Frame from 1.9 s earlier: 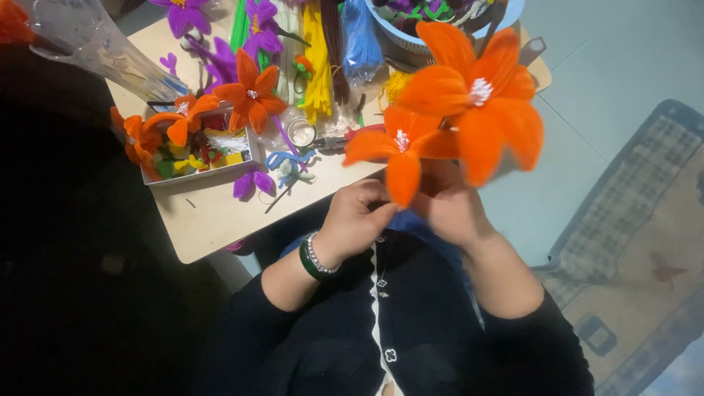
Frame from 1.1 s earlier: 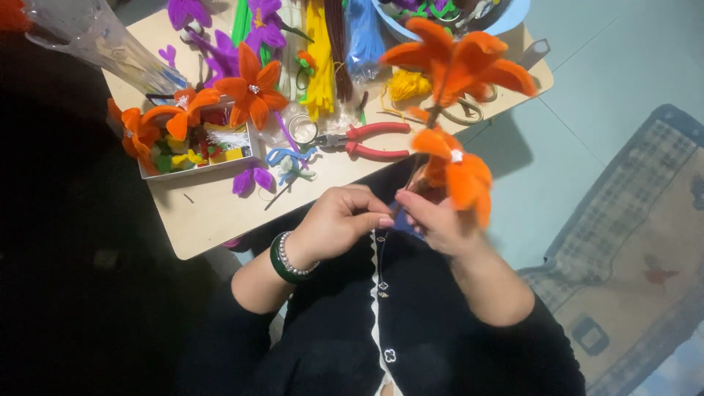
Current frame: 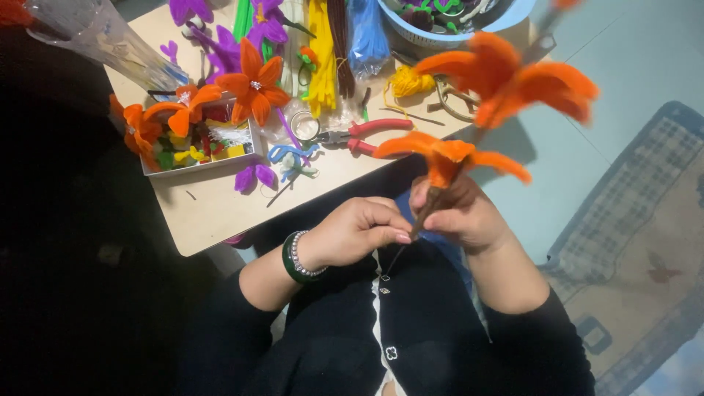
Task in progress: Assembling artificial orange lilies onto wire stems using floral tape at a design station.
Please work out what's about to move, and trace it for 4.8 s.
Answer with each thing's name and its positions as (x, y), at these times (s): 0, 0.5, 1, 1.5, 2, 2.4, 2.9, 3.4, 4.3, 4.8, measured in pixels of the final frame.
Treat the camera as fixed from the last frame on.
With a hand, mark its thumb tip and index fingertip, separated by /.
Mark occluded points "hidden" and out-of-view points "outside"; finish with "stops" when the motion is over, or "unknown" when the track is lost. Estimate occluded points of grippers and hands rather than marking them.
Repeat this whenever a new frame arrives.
orange lily spray on wire stem: (473, 132) (377, 137) (444, 212) (452, 119) (487, 126) (428, 95) (454, 99) (451, 99) (370, 107) (369, 111)
left hand: (410, 235)/(415, 232) (400, 211)/(406, 206) (393, 216)/(407, 215) (384, 216)/(391, 216) (394, 221)/(397, 222) (395, 223)/(397, 225) (396, 222)/(401, 220) (395, 221)/(398, 220) (409, 232)/(404, 231) (413, 239)/(408, 237)
right hand: (418, 222)/(415, 198) (383, 193)/(390, 190) (556, 131)/(495, 183) (383, 180)/(392, 183) (405, 187)/(406, 181) (397, 187)/(399, 179) (406, 184)/(409, 178) (407, 188)/(409, 183) (378, 173)/(383, 170) (381, 179)/(384, 176)

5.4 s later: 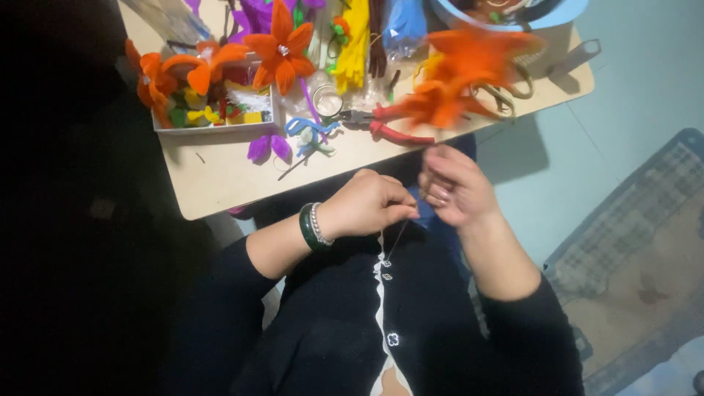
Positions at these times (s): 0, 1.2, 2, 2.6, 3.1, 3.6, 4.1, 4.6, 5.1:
orange lily spray on wire stem: (456, 88) (385, 103) (421, 84) (413, 104) (434, 167) (435, 126) (404, 140) (425, 116) (426, 82)
left hand: (419, 210)/(415, 212) (422, 215)/(414, 218) (429, 212)/(422, 215) (422, 208)/(413, 212) (410, 198)/(414, 200) (414, 212)/(405, 209) (417, 217)/(411, 214) (415, 220)/(416, 217) (425, 225)/(418, 223)
right hand: (430, 159)/(432, 161) (403, 171)/(411, 172) (428, 157)/(425, 136) (420, 164)/(423, 153) (423, 214)/(415, 168) (409, 179)/(416, 170) (436, 180)/(428, 158) (418, 176)/(416, 177) (430, 172)/(432, 162)

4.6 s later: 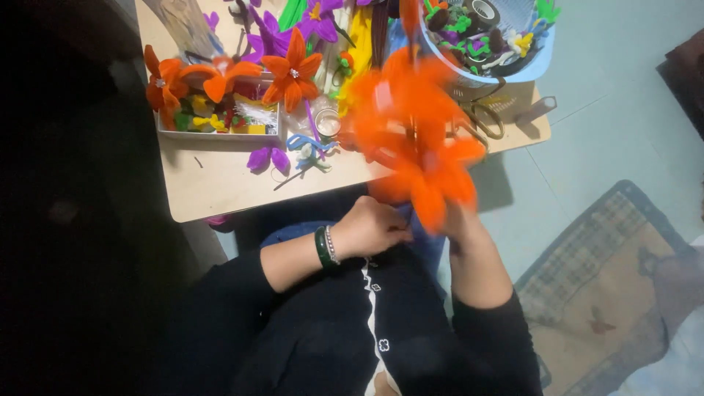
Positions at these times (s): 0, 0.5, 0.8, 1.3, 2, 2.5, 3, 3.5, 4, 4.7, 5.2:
orange lily spray on wire stem: (418, 143) (420, 115) (518, 218) (553, 173) (613, 110) (610, 121) (597, 67) (616, 74) (599, 61) (434, 6) (439, 13)
left hand: (403, 236)/(403, 234) (412, 240)/(405, 239) (410, 227)/(406, 229) (444, 178)/(429, 185) (452, 176)/(454, 177) (447, 149)/(444, 155) (450, 159)/(453, 161) (452, 129)/(454, 135) (448, 140)/(452, 139) (457, 148)/(455, 158) (451, 143)/(462, 136)
right hand: (410, 194)/(407, 195) (418, 193)/(420, 185) (447, 206)/(441, 198) (462, 146)/(464, 129) (470, 125)/(472, 120) (477, 108)/(479, 91) (500, 112)/(487, 113) (490, 111)/(494, 96) (487, 102)/(491, 96) (466, 60)/(471, 72) (467, 73)/(473, 73)

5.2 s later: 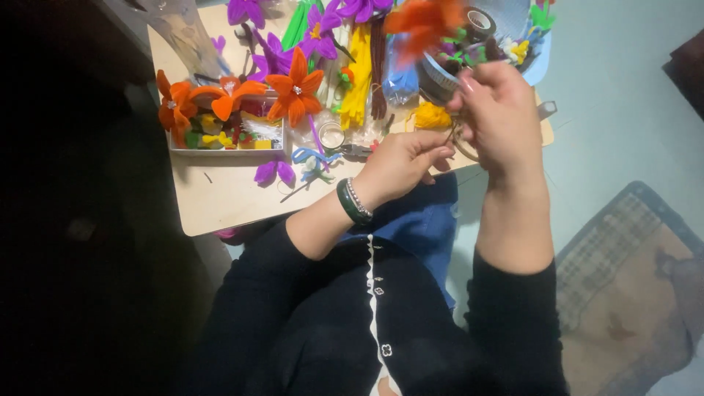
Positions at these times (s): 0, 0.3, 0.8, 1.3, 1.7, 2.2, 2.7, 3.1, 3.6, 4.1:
orange lily spray on wire stem: (429, 27) (425, 70) (418, 53) (376, 56) (391, 70) (384, 37) (399, 23) (363, 51) (368, 53) (388, 31)
brown floral tape roll: hidden hidden hidden hidden hidden (403, 188) (400, 191) (416, 190) (424, 183) (421, 179)
left hand: (449, 150)/(459, 143) (444, 154)/(454, 151) (439, 156)/(438, 171) (436, 167)/(452, 168) (441, 156)/(442, 172) (430, 151)/(441, 138) (433, 151)/(434, 156) (427, 156)/(440, 152) (441, 154)/(445, 154) (442, 150)/(444, 159)
right hand: (460, 82)/(465, 82) (458, 93)/(452, 81) (443, 76)/(453, 64) (443, 106)/(436, 113) (441, 79)/(439, 78) (445, 76)/(441, 72) (443, 63)/(445, 71) (432, 75)/(432, 80) (441, 83)/(430, 89) (440, 74)/(441, 72)

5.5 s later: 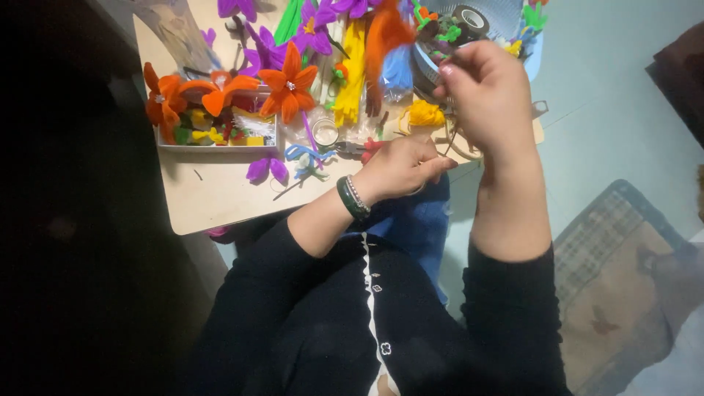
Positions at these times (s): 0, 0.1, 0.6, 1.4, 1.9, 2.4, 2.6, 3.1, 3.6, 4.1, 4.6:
orange lily spray on wire stem: (394, 38) (453, 22) (421, 32) (340, 67) (449, 45) (660, 156) (663, 161) (623, 132) (636, 127) (563, 100) (585, 146)
brown floral tape roll: (414, 187) (414, 187) (417, 185) (408, 185) (403, 185) (406, 199) (407, 205) (399, 201) (403, 206) (411, 219) (403, 203)
left hand: (452, 164)/(433, 179) (450, 163)/(429, 179) (450, 156)/(437, 174) (436, 153)/(431, 169) (436, 173)/(445, 169) (426, 181)/(437, 194) (428, 187)/(439, 200) (427, 183)/(432, 196) (423, 186)/(435, 197) (426, 202)/(439, 217) (427, 190)/(435, 199)
right hand: (455, 78)/(449, 76) (480, 78)/(484, 74) (464, 79)/(469, 71) (433, 93)/(416, 84) (496, 71)/(482, 50) (601, 120)/(583, 126) (616, 119)/(598, 121) (607, 121)/(545, 94) (578, 108)/(564, 104) (534, 105)/(524, 98) (542, 100)/(534, 98)

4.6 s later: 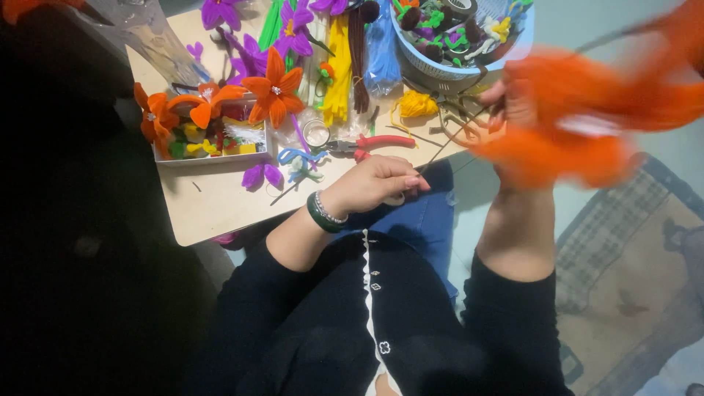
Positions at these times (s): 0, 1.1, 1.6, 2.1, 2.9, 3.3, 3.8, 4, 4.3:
orange lily spray on wire stem: (572, 121) (632, 85) (451, 20) (590, 102) (571, 96) (404, 84) (351, 36) (405, 26) (427, 28)
brown floral tape roll: (394, 198) hidden hidden hidden (405, 188) (406, 192) (389, 200) (379, 205) hidden
left hand: (417, 183)/(427, 191) (424, 163)/(431, 172) (435, 163)/(436, 165) (427, 167)/(434, 156) (426, 169)/(440, 161) (418, 183)/(428, 177) (413, 158)/(417, 156) (404, 140)/(411, 149) (395, 128)/(411, 136)
right hand: (518, 78)/(510, 76) (498, 63)/(505, 61) (416, 73)/(419, 77) (498, 59)/(503, 52) (460, 66)/(464, 72) (434, 107)/(444, 91) (403, 94)/(414, 93) (410, 84)/(417, 72) (385, 184)/(396, 142)

